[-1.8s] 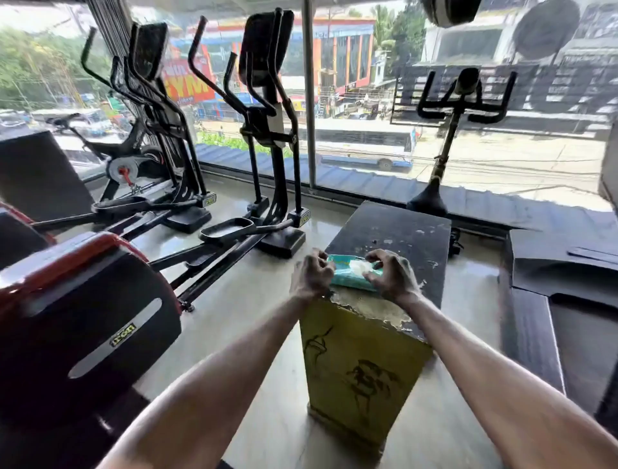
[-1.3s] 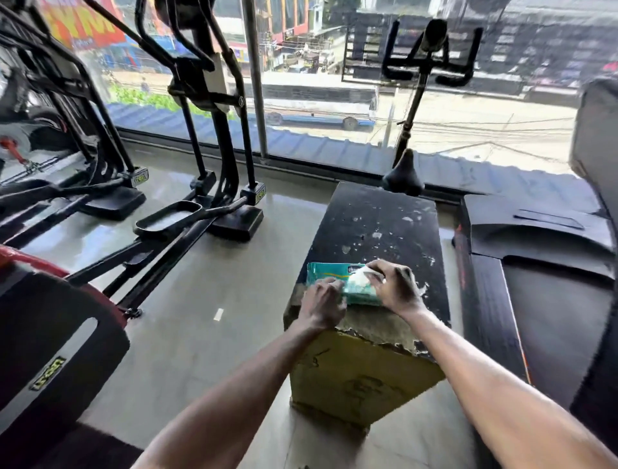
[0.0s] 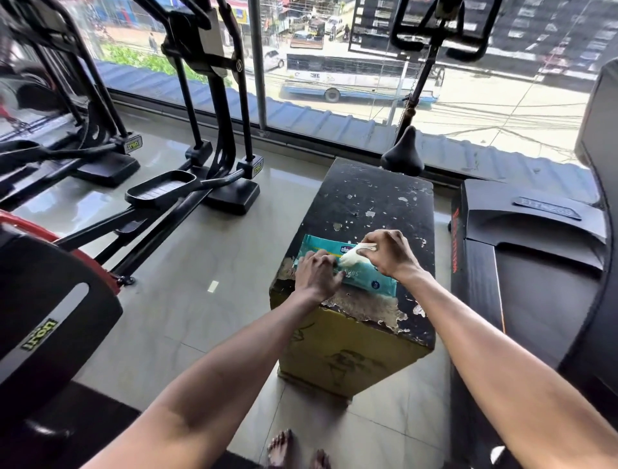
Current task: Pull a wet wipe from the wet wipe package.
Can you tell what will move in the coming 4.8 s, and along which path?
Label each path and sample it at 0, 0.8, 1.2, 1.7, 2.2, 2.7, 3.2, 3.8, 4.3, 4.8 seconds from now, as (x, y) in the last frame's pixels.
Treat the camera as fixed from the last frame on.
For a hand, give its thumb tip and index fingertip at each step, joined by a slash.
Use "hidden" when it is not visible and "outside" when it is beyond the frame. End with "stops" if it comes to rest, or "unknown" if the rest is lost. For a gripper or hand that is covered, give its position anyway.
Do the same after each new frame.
white wet wipe: (355, 254) (350, 244) (338, 238) (341, 231) (352, 239) (356, 236) (348, 228) (337, 236) (338, 245) (334, 226)
teal wet wipe package: (348, 265) (345, 267) (342, 269) (338, 264) (338, 265) (338, 264) (347, 268) (342, 266) stops
left hand: (345, 270)/(335, 265) (346, 242)/(344, 241) (334, 237)/(334, 234) (335, 262)/(323, 232) (341, 265)/(328, 249) (343, 261)/(332, 249) (333, 242)/(333, 240) (327, 239)/(320, 221) (339, 234)/(336, 233) (333, 216)/(331, 218)
right hand: (357, 251)/(362, 245) (373, 234)/(364, 231) (339, 263)/(347, 256) (351, 238)/(357, 241) (357, 224)/(361, 226) (370, 210)/(371, 214) (359, 229)/(353, 224) (352, 250)/(356, 238) (346, 252)/(356, 242) (345, 261)/(342, 255)

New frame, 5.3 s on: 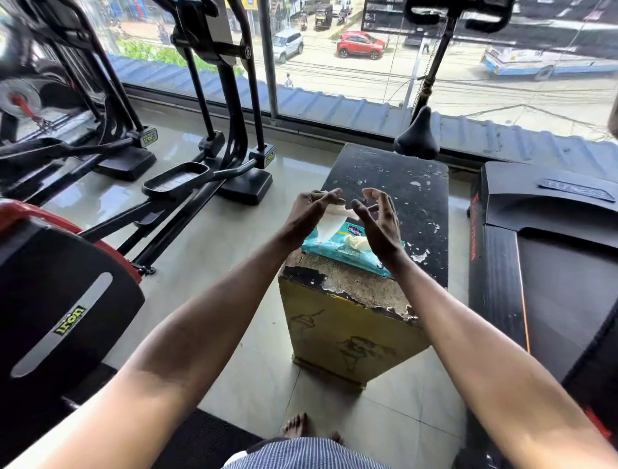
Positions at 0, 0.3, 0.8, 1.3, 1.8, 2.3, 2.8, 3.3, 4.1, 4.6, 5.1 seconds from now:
white wet wipe: (331, 221) (326, 216) (332, 210) (335, 207) (334, 205) (331, 191) (325, 188) (341, 203) (328, 194) (325, 187) (322, 188)
left hand: (337, 195)/(342, 200) (328, 199)/(328, 183) (323, 199)/(323, 182) (316, 196)/(313, 174) (313, 198)/(307, 194) (307, 178)/(303, 177) (296, 176)/(300, 167) (329, 201)/(324, 204) (320, 182)/(324, 172) (315, 183)/(310, 167) (300, 171)/(298, 173)
right hand: (351, 204)/(358, 200) (341, 204)/(346, 202) (348, 198)/(352, 194) (357, 183)/(368, 176) (359, 183)/(359, 171) (354, 186)/(354, 185) (352, 180)/(354, 161) (338, 182)/(336, 166) (343, 193)/(356, 164) (332, 191)/(336, 177) (336, 177)/(335, 177)

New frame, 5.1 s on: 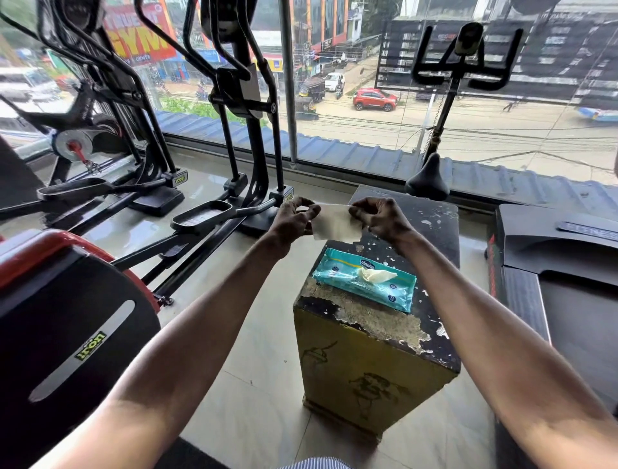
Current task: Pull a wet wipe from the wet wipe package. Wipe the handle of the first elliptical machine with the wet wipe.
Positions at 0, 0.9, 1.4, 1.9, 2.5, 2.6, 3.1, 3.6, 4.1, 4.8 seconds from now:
white wet wipe: (337, 223) (326, 231) (332, 230) (299, 223) (233, 188) (234, 172) (248, 87) (243, 7) outside outside
left hand: (318, 207)/(315, 209) (312, 226)/(322, 225) (321, 223)/(321, 223) (242, 228)/(243, 229) (199, 184)/(203, 186) (203, 169)/(206, 173) (230, 81)/(231, 80) (231, 7)/(229, 3) outside outside
right hand: (349, 213)/(348, 213) (326, 230)/(328, 219) (328, 229)/(330, 223) (297, 219)/(300, 215) (233, 180)/(237, 180) (235, 167)/(239, 168) (248, 82)/(250, 81) (245, 6)/(245, 4) outside outside

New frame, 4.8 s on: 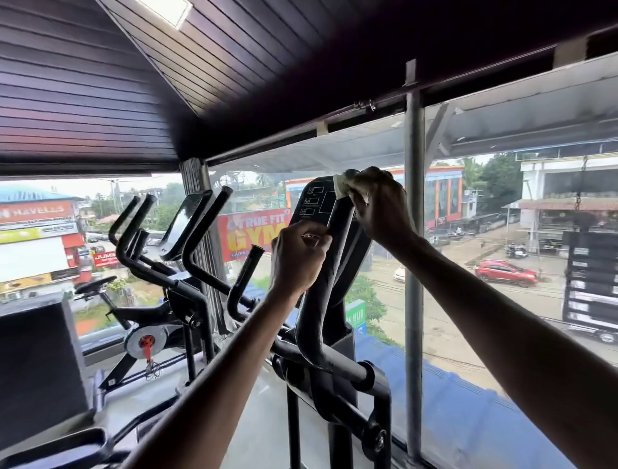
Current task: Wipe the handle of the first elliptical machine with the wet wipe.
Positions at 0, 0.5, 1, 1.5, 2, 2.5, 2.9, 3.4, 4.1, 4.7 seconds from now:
white wet wipe: (344, 185) (339, 179) (328, 212) (333, 185) (330, 195) (318, 230) (318, 226) (329, 194) (302, 266) (299, 278)
left hand: (327, 238)/(328, 232) (319, 255)/(321, 245) (318, 264)/(321, 249) (316, 266)/(315, 254) (313, 270)/(314, 258) (305, 287)/(307, 275) (305, 291)/(306, 277) (304, 296)/(304, 281) (299, 317)/(296, 297) (297, 331)/(292, 319)
right hand: (355, 189)/(347, 181) (351, 182)/(341, 183) (335, 214)/(329, 204) (336, 195)/(334, 188) (337, 197)/(333, 190) (324, 234)/(319, 227) (324, 229)/(320, 221) (335, 196)/(333, 187) (308, 272)/(308, 265) (306, 285)/(307, 279)

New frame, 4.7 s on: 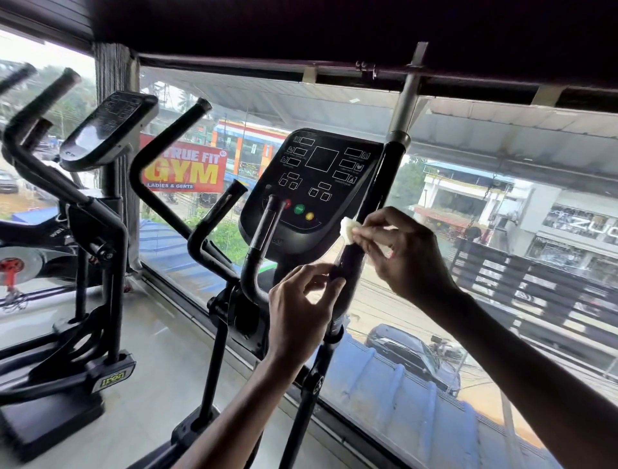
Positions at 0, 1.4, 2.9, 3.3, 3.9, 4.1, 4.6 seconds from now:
white wet wipe: (349, 230) (341, 251) (325, 301) (336, 331) (335, 325) (338, 329) (339, 332)
left hand: (339, 283)/(337, 270) (325, 270)/(331, 264) (325, 253)/(338, 260) (339, 277)/(341, 260) (344, 295)/(344, 260) (341, 300)/(339, 272) (336, 304)/(334, 288)
right hand: (358, 239)/(357, 233) (352, 265)/(350, 258) (340, 313)/(338, 302) (344, 332)/(346, 330) (329, 326)/(333, 324) (330, 326)/(333, 326) (325, 332)/(329, 327)

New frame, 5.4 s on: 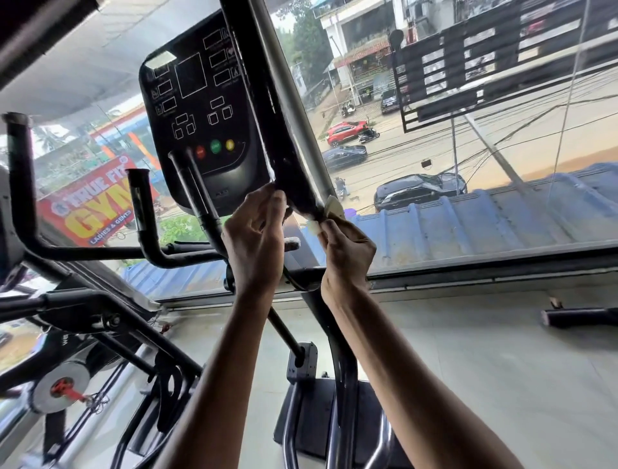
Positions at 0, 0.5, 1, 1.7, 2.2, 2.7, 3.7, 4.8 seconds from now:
white wet wipe: (329, 210) (280, 149) (302, 193) (334, 220) (326, 207) (326, 204) (325, 203) (313, 182)
left hand: (274, 195)/(277, 187) (249, 196)/(278, 183) (268, 199)/(281, 185) (324, 210)/(287, 193) (327, 196)/(297, 199) (322, 200)/(306, 193) (319, 207)/(301, 200) (315, 183)/(278, 168)
right hand: (320, 222)/(320, 213) (291, 170)/(281, 156) (312, 210)/(306, 202) (332, 229)/(332, 228) (340, 216)/(333, 210) (346, 223)/(331, 205) (345, 211)/(330, 205) (331, 203)/(316, 190)

